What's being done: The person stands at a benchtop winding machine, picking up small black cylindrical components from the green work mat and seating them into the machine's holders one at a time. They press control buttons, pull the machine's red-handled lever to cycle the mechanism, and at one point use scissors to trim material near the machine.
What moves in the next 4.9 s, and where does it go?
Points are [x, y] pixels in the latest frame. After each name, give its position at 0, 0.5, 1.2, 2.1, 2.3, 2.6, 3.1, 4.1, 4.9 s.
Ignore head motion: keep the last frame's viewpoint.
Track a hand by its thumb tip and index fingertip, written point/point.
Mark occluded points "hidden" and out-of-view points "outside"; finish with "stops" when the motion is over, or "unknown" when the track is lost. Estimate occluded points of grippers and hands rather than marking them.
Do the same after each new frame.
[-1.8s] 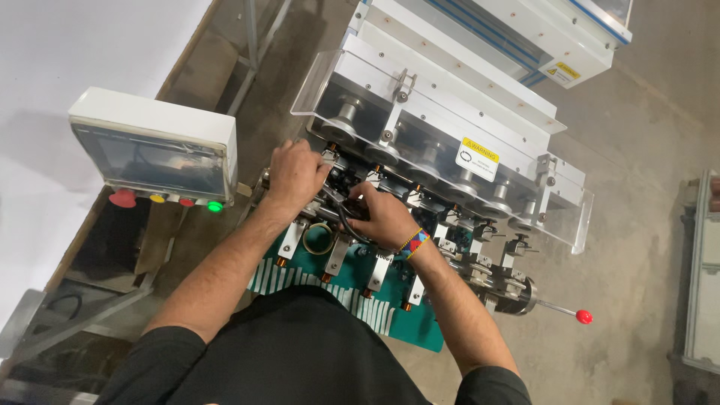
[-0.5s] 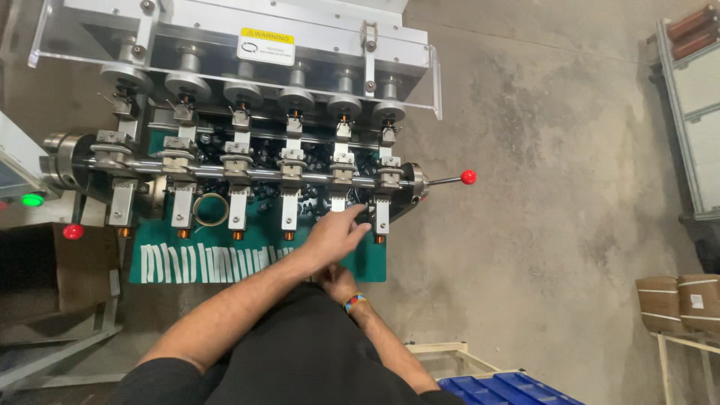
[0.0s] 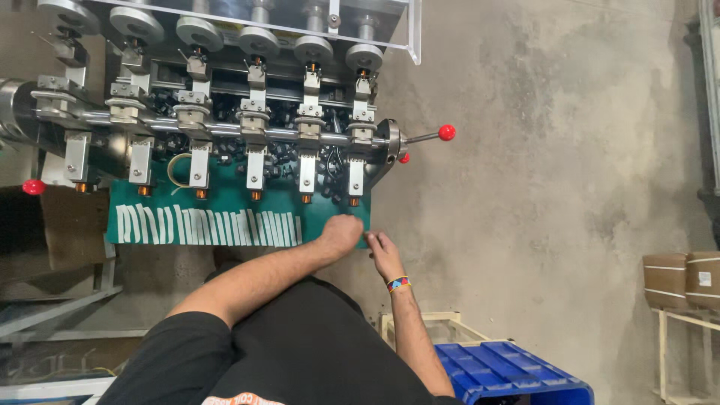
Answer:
black bobbin with copper coil: [354, 201] [360, 201] [214, 219] [250, 221] [244, 214] [227, 234] [237, 242] [198, 231] [239, 243]
white tape strip: [298, 231] [298, 231] [298, 231] [298, 231] [298, 231] [298, 231] [285, 252] [220, 236] [240, 242]
left hand: [358, 232]/[355, 231] [322, 255]/[327, 249] [240, 225]/[245, 205] [263, 221]/[262, 207] [260, 215]/[254, 199] [239, 244]/[220, 222] [248, 252]/[235, 222] [214, 231]/[225, 214] [234, 254]/[241, 209]
right hand: [369, 232]/[363, 232] [366, 194]/[355, 205] [268, 226]/[254, 250] [250, 241]/[247, 256] [272, 246]/[270, 256] [319, 230]/[325, 216] [283, 240]/[282, 237] [241, 245]/[244, 244] [255, 241]/[258, 230]

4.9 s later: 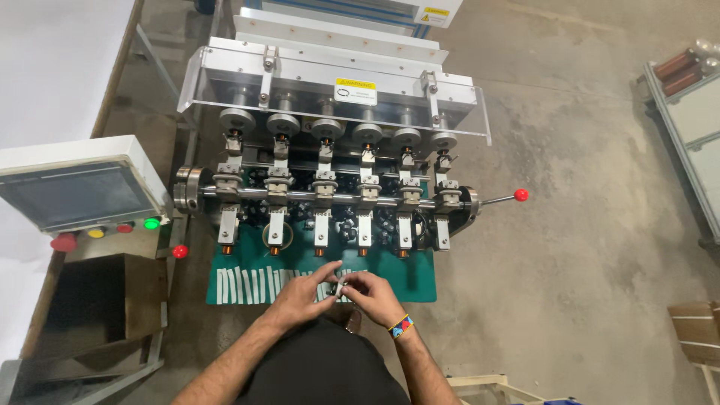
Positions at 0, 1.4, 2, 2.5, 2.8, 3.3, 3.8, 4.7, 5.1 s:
black bobbin with copper coil: [341, 289] [405, 277] stops
black bobbin with copper coil: [404, 253] [404, 253] [361, 290] [324, 259] [342, 289] [376, 265] [340, 274] [351, 281] [328, 271]
white tape strip: [369, 276] [369, 276] [369, 276] [369, 276] [369, 276] [369, 276] [369, 276] [353, 305] [341, 281]
left hand: [334, 300]/[338, 260] [386, 276]/[392, 272] [352, 298]/[360, 282] [326, 266]/[328, 250] [336, 298]/[344, 281] [368, 275]/[364, 264] [331, 289]/[317, 278] [344, 295]/[350, 271] [333, 280]/[332, 264]
right hand: [347, 289]/[345, 280] [404, 263]/[396, 261] [363, 278]/[361, 302] [346, 278]/[336, 296] [354, 277]/[354, 278] [361, 295]/[355, 309] [365, 283]/[364, 269] [349, 283]/[349, 271] [354, 297]/[350, 303]

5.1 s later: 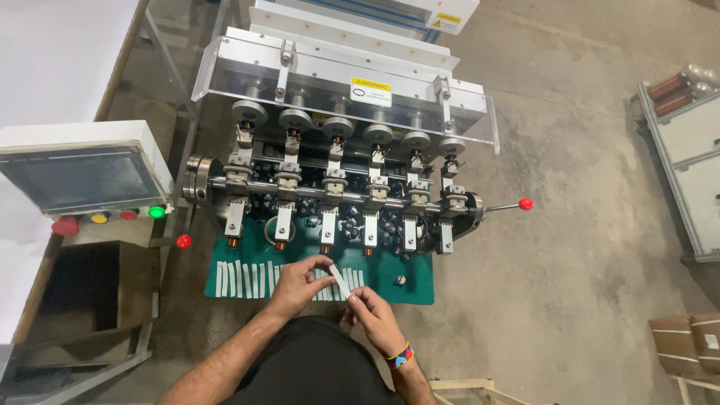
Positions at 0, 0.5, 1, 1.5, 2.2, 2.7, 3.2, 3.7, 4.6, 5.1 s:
black bobbin with copper coil: [330, 271] [350, 283] [371, 290] [385, 303] [393, 289] [398, 280] stops
black bobbin with copper coil: [369, 252] [369, 252] [369, 252] [369, 252] [369, 252] [365, 254] [332, 274] [354, 281] [338, 294] [349, 283]
white tape strip: [340, 281] [350, 290] [369, 292] hidden hidden hidden hidden hidden hidden hidden
white tape strip: [360, 278] [360, 278] [360, 278] [360, 278] [360, 278] [360, 278] [360, 278] [360, 278] [360, 278] [346, 307]
left hand: [332, 280]/[331, 264] [338, 281]/[349, 277] [368, 301]/[372, 260] [378, 301]/[365, 280] [373, 263]/[373, 261] [335, 291]/[338, 282] [328, 282]/[331, 264] [341, 295]/[344, 270] [331, 308]/[320, 292] [342, 298]/[340, 266]
right hand: [353, 298]/[348, 304] [356, 278]/[354, 274] [374, 284]/[373, 280] [383, 307]/[380, 298] [377, 273]/[376, 263] [361, 247]/[352, 259] [351, 275]/[334, 303] [360, 275]/[356, 285] [351, 274]/[351, 267] [348, 295]/[347, 283]

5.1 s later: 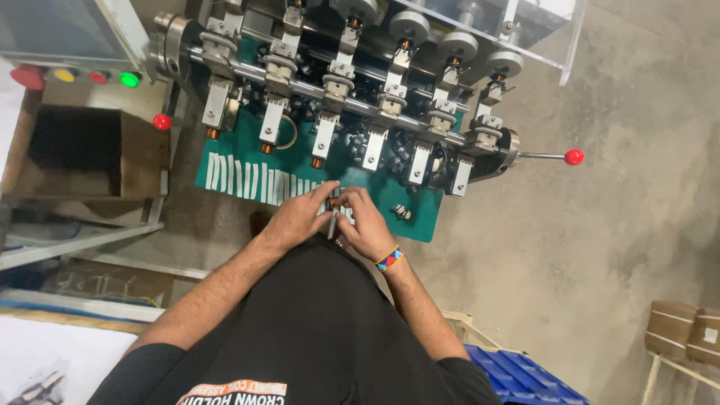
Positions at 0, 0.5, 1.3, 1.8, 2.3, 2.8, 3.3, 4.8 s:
black bobbin with copper coil: [334, 202] [326, 193] [347, 210] [371, 219] [382, 204] stops
black bobbin with copper coil: [317, 162] [317, 162] [317, 162] [317, 162] [317, 162] [314, 169] [332, 198] [305, 197]
white tape strip: [332, 226] [334, 206] [349, 212] hidden hidden hidden hidden hidden
left hand: [331, 216]/[336, 182] [327, 207]/[330, 190] [342, 222]/[354, 181] [338, 178]/[330, 164] [349, 185]/[353, 181] [290, 185]/[295, 178] [330, 205]/[340, 190] [315, 206]/[308, 192]
right hand: [337, 215]/[339, 202] [340, 225]/[338, 227] [355, 205]/[355, 203] [366, 214]/[368, 209] [347, 212]/[350, 197] [328, 167]/[315, 179] [355, 197]/[336, 229] [414, 66]/[420, 67]

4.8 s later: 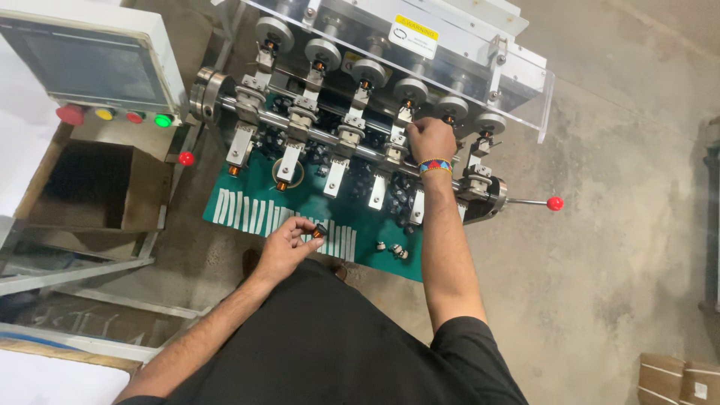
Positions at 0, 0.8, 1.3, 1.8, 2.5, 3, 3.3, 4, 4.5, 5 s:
black bobbin with copper coil: [318, 232] [315, 227] [324, 236] [338, 238] [318, 217] [312, 215] [329, 224] [350, 246] [355, 259] [377, 245]
white tape strip: [353, 246] [353, 246] [353, 246] [330, 260] [321, 223] [320, 226] [331, 233] [351, 250] hidden hidden
left hand: [319, 243]/[312, 230] [314, 240]/[310, 226] [321, 248]/[315, 233] [334, 251]/[336, 223] [316, 229]/[315, 211] [314, 227]/[316, 208] [317, 229]/[325, 221] [347, 257]/[354, 222] [341, 236]/[335, 222] [301, 215]/[309, 210]
right hand: [412, 123]/[416, 124] [347, 254]/[362, 239] [351, 232]/[352, 226] [344, 256]/[345, 249] [340, 264]/[335, 268] [328, 243]/[328, 248] [341, 234]/[343, 232] [357, 244]/[356, 238] [352, 259]/[355, 251] [321, 237]/[326, 228]

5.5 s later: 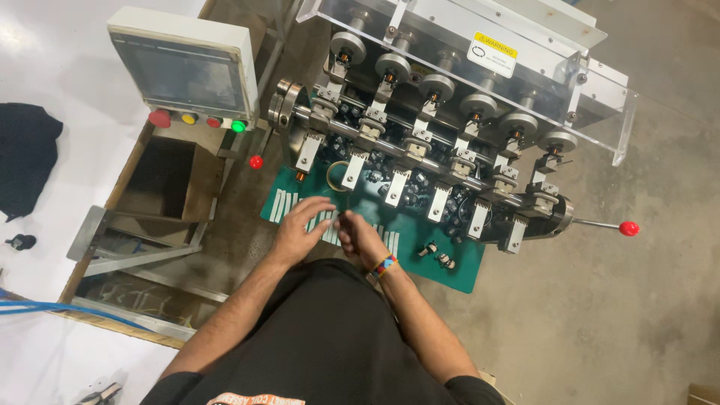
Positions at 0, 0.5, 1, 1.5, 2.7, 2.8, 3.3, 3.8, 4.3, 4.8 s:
black bobbin with copper coil: [343, 217] [398, 227] [424, 242] [374, 224] [412, 261] [411, 263] [404, 251] [377, 250] [385, 250] [431, 263]
white tape strip: [396, 243] [396, 243] [396, 243] [396, 243] [397, 279] [394, 272] [393, 255] [373, 249] hidden hidden
left hand: [329, 224]/[334, 211] [384, 232]/[387, 218] [400, 246]/[403, 227] [363, 231]/[357, 219] [390, 268]/[403, 242] [390, 268]/[400, 248] [381, 248]/[387, 243] [367, 261]/[377, 231] [374, 258]/[375, 231] [309, 164]/[297, 148]
right hand: [350, 211]/[339, 228] [404, 241]/[389, 254] [417, 242]/[409, 250] [378, 258]/[373, 249] [398, 259]/[403, 243] [398, 268]/[407, 251] [405, 257]/[405, 254] [388, 246]/[387, 234] [381, 266]/[382, 245] [418, 258]/[427, 257]

